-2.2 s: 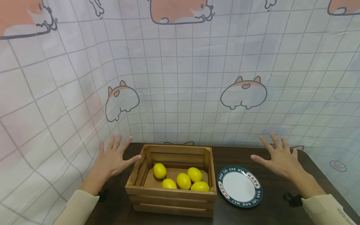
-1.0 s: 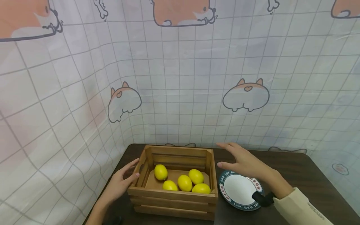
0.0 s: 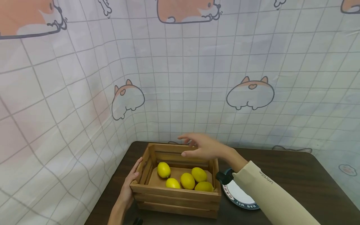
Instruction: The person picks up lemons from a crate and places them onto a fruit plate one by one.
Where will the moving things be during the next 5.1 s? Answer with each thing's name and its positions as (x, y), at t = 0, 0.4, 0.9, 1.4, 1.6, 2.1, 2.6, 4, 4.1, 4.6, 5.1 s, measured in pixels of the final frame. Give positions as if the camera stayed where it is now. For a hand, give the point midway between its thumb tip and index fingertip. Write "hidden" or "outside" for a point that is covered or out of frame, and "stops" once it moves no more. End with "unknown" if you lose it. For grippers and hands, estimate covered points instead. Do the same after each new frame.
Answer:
yellow lemon: (173, 184) (173, 184) (173, 184) (173, 184) (173, 184) (173, 184) (172, 184) (171, 185) (171, 185) (169, 182) (157, 186)
right hand: (179, 145) (174, 149) (172, 157) (174, 166) (173, 167) (168, 174) (169, 181) (170, 185) (170, 185) (167, 181) (167, 169)

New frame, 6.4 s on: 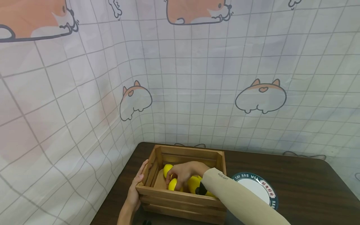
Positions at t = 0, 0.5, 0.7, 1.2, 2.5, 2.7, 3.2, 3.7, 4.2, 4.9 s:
yellow lemon: (174, 185) (171, 179) (171, 177) (171, 171) (187, 158) (189, 157) (197, 156) (208, 154) (219, 156) (234, 160)
right hand: (172, 185) (169, 175) (169, 174) (170, 169) (184, 155) (187, 155) (195, 153) (204, 151) (216, 154) (231, 157)

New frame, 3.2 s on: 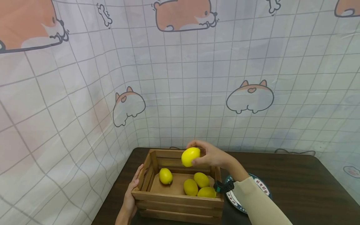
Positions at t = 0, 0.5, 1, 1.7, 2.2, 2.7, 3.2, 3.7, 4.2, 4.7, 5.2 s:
yellow lemon: (191, 157) (201, 155) (212, 156) (227, 160) (238, 162) (242, 166) (243, 168) (248, 170) (255, 173) (261, 175) (262, 179)
right hand: (188, 155) (197, 152) (209, 154) (224, 156) (235, 158) (238, 161) (238, 163) (243, 165) (251, 168) (256, 169) (258, 174)

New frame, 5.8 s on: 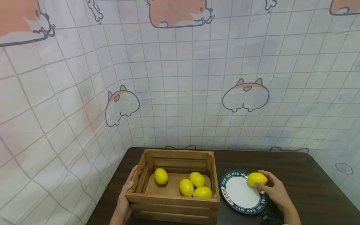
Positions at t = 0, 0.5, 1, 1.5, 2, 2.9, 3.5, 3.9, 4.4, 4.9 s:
yellow lemon: (257, 179) (257, 181) (256, 180) (257, 181) (258, 185) (256, 191) stops
right hand: (253, 174) (252, 175) (252, 174) (253, 174) (254, 176) (255, 170) (238, 163) (219, 162) (190, 157) (165, 157)

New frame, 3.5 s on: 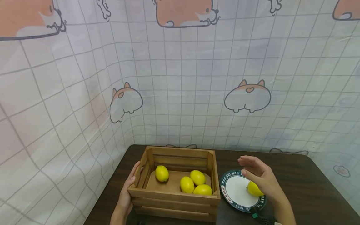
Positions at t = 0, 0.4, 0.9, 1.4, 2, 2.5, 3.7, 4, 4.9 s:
yellow lemon: (162, 174) (162, 174) (162, 174) (162, 174) (162, 174) (162, 174) (157, 178) stops
right hand: (239, 163) (220, 161) (193, 155) (167, 154) (160, 164) (159, 168) (155, 175) (155, 177) (156, 179)

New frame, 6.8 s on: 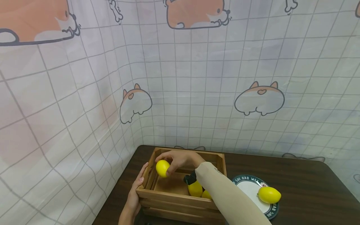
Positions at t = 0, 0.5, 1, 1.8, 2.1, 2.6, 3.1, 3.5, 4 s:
yellow lemon: (163, 168) (163, 166) (163, 161) (168, 157) (173, 157) (183, 154) (194, 153) (200, 154) (208, 154)
right hand: (162, 166) (162, 164) (161, 158) (165, 154) (170, 154) (180, 151) (192, 150) (197, 151) (205, 151)

